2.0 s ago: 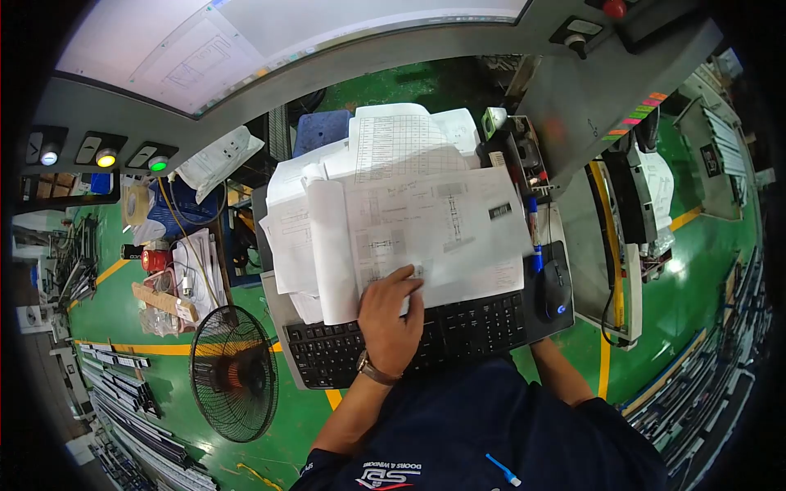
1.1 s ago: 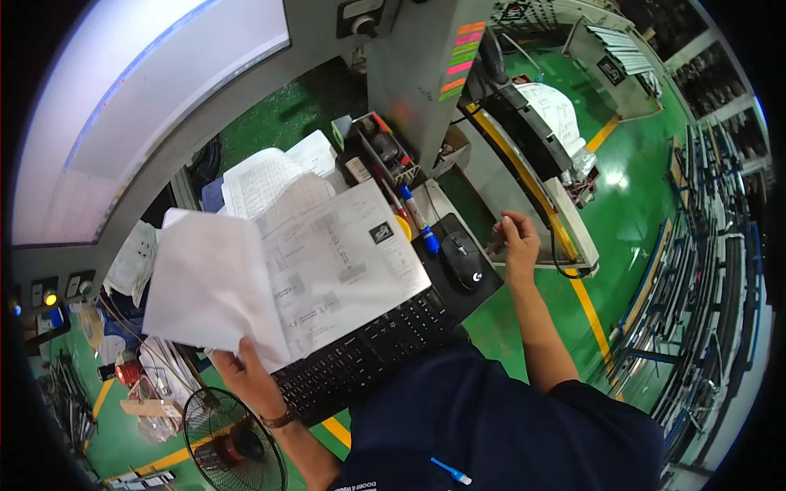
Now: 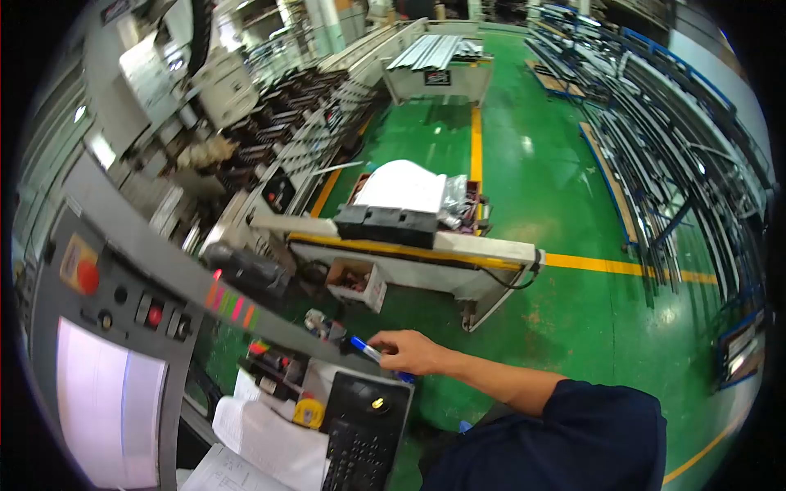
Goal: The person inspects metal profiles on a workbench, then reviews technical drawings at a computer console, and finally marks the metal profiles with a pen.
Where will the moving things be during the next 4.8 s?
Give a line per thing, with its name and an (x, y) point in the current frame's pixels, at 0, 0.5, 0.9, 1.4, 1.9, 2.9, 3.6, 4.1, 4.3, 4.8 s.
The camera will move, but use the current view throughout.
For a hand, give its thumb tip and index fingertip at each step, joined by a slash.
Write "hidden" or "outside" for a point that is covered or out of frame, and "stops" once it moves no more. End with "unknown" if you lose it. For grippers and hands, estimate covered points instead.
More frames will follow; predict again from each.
stapled technical drawing sheets: (233, 475) (555, 224) (591, 172) (603, 113) (591, 86) (553, 53) (524, 35) (514, 32) (507, 30) (485, 26)
blue marker pen: (378, 357) (558, 350) (592, 300) (640, 235) (628, 173) hidden (561, 76) (546, 63) (536, 52) (519, 55)
left hand: outside (588, 247)/(548, 232) (605, 178)/(588, 175) (609, 116)/(604, 114) (599, 86)/(595, 86) (558, 49)/(555, 50) (529, 33)/(528, 33) (518, 28)/(516, 29) (513, 27)/(511, 27) (491, 21)/(489, 22)
right hand: (382, 362)/(373, 349) (566, 347)/(562, 356) (600, 286)/(597, 293) (638, 225)/(634, 227) (628, 168)/(627, 171) (586, 103)/(586, 106) (558, 73)/(558, 75) (544, 61)/(544, 62) (533, 50)/(534, 51) (518, 53)/(519, 55)

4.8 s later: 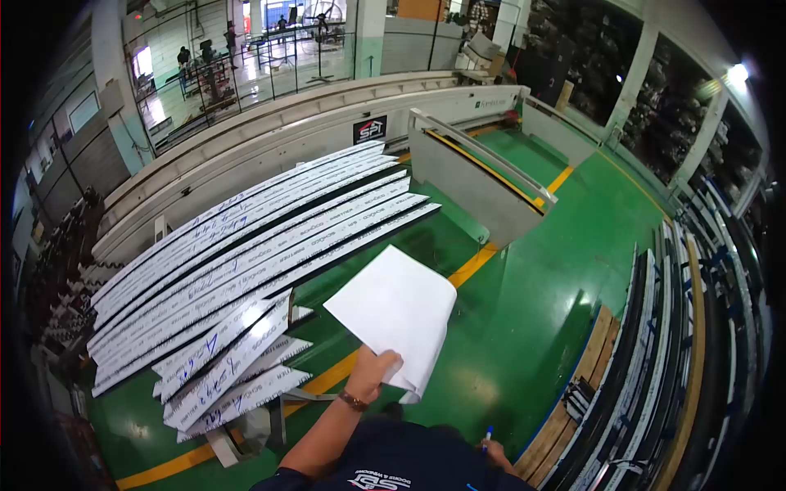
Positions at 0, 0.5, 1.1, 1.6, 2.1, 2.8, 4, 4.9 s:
stapled technical drawing sheets: (393, 317) (354, 223) (320, 240) (306, 245) (308, 230) stops
blue marker pen: (486, 441) (501, 348) (454, 244) (439, 210) (379, 178) (399, 174) (388, 175) (396, 173)
blue marker cap: hidden hidden hidden hidden (380, 183) (364, 208) (365, 215) (367, 217)
left hand: (398, 352)/(398, 338) (366, 218)/(361, 210) (293, 219)/(293, 222) (271, 215)/(259, 222) (382, 181)/(381, 191) (368, 205)/(372, 211) (370, 211)/(373, 217) (371, 213)/(374, 219)
right hand: (483, 440)/(481, 442) (499, 344)/(498, 348) (454, 244)/(456, 248) (435, 210)/(439, 213) (374, 177)/(376, 181) (394, 174)/(395, 176) (386, 176)/(385, 175) (394, 174)/(394, 173)

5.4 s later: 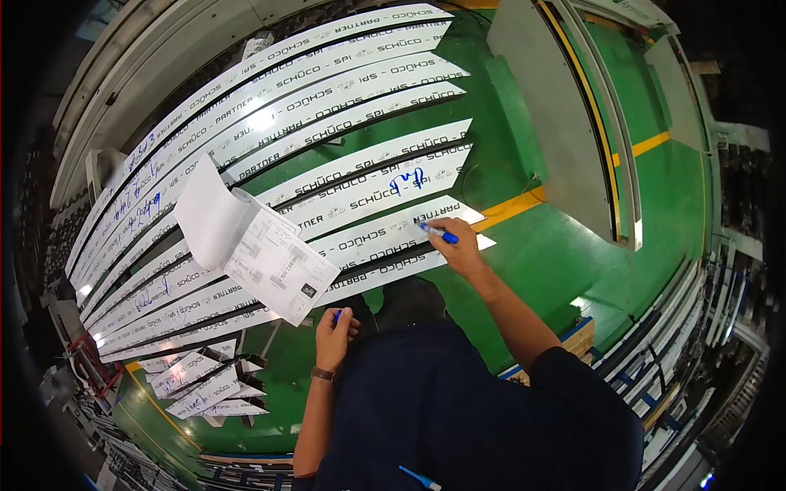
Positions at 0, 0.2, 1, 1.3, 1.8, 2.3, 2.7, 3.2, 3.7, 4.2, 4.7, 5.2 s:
blue marker pen: (438, 232) (438, 233) (456, 232) (450, 195) (420, 78) (401, 33) (417, 23) (419, 48) (425, 62) (438, 59) (341, 226) (284, 319)
blue marker cap: (336, 318) (336, 317) (332, 315) (321, 308) hidden hidden hidden hidden (362, 315) (356, 312) (310, 281) (276, 336)
left hand: (347, 308)/(350, 317) (347, 308)/(351, 317) (344, 306)/(348, 316) (332, 302)/(339, 314) (355, 303)/(363, 318) (376, 303)/(376, 321) (374, 303)/(371, 322) (373, 303)/(372, 319) (373, 304)/(369, 320) (370, 303)/(365, 318) (326, 277)/(315, 281) (273, 340)/(288, 358)
right hand: (431, 236)/(431, 225) (432, 234)/(432, 225) (451, 232)/(449, 226) (439, 198)/(438, 187) (410, 77)/(410, 73) (392, 32)/(390, 32) (412, 21)/(411, 22) (409, 48)/(407, 50) (417, 60)/(415, 60) (432, 57)/(429, 57) (327, 211)/(333, 227) (271, 301)/(282, 317)

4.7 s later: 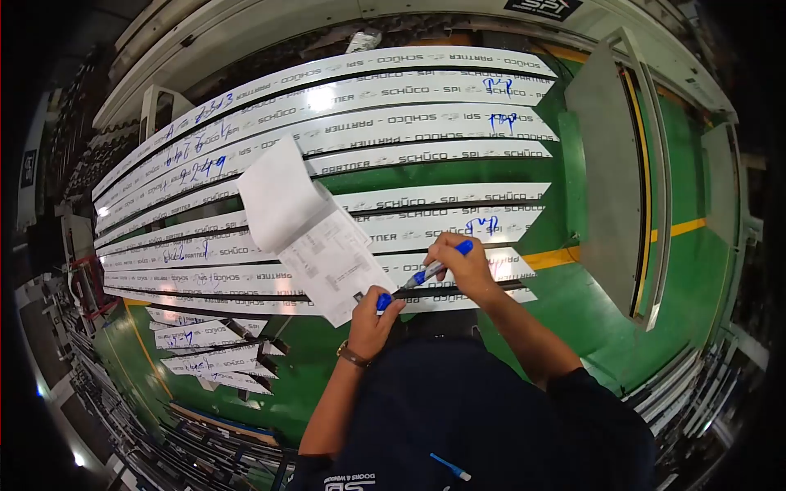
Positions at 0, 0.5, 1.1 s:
blue marker pen: (440, 265) (364, 335) (399, 326)
blue marker cap: (384, 301) (347, 347) hidden
left hand: (402, 302)/(389, 301) (345, 351)/(350, 367) (269, 232)/(263, 231)
right hand: (432, 249)/(430, 263) (354, 316)/(361, 332) (384, 311)/(383, 315)

